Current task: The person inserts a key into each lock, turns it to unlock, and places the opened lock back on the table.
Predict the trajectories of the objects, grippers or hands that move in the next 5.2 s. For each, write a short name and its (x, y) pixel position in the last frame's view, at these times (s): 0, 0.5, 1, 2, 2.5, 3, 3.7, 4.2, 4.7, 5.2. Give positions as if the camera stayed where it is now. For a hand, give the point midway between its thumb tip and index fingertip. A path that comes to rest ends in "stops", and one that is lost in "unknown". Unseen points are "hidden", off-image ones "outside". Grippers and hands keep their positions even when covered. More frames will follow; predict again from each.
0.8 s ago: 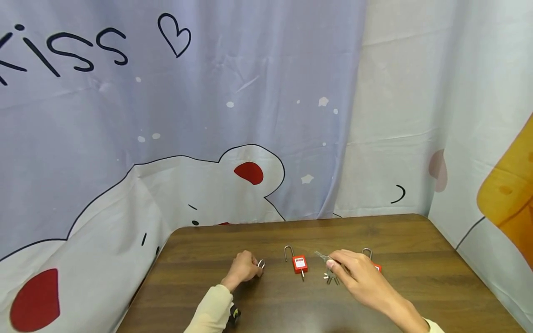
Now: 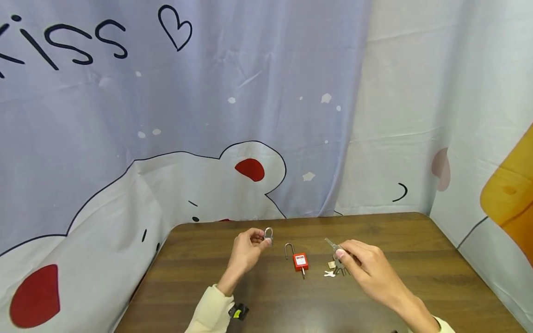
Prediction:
silver padlock: (267, 238) (284, 229) (292, 226) (302, 234) (306, 239) (307, 242) (310, 248) (307, 250) (304, 260) (303, 266)
bunch of silver keys: (338, 257) (330, 258) (320, 259) (315, 263) (315, 268) (318, 273) (318, 277) (310, 273) (302, 279) (300, 286)
left hand: (265, 237) (280, 228) (288, 224) (296, 231) (300, 235) (303, 240) (305, 243) (304, 245) (302, 258) (301, 264)
right hand: (332, 253) (325, 253) (317, 255) (310, 255) (310, 257) (308, 263) (309, 266) (314, 246) (311, 245) (300, 259)

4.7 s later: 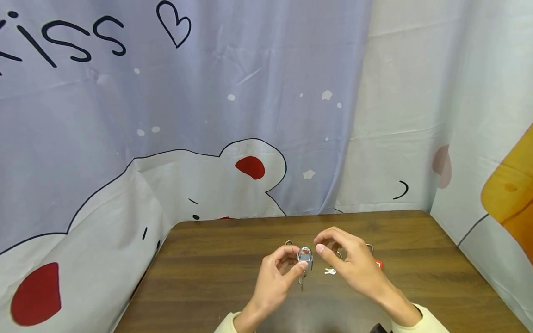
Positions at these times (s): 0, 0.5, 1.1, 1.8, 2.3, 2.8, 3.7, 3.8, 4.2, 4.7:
silver padlock: (305, 258) (304, 264) (304, 266) (304, 267) (301, 268) (293, 263) (272, 258) stops
bunch of silver keys: (302, 277) (300, 284) (300, 287) (303, 288) (293, 291) (287, 285) (268, 274) stops
left hand: (303, 256) (302, 262) (301, 265) (302, 267) (297, 266) (290, 261) (269, 256) (269, 256) stops
right hand: (312, 243) (301, 257) (301, 255) (302, 256) (307, 251) (306, 251) (320, 257) (321, 260) (322, 267) (321, 270)

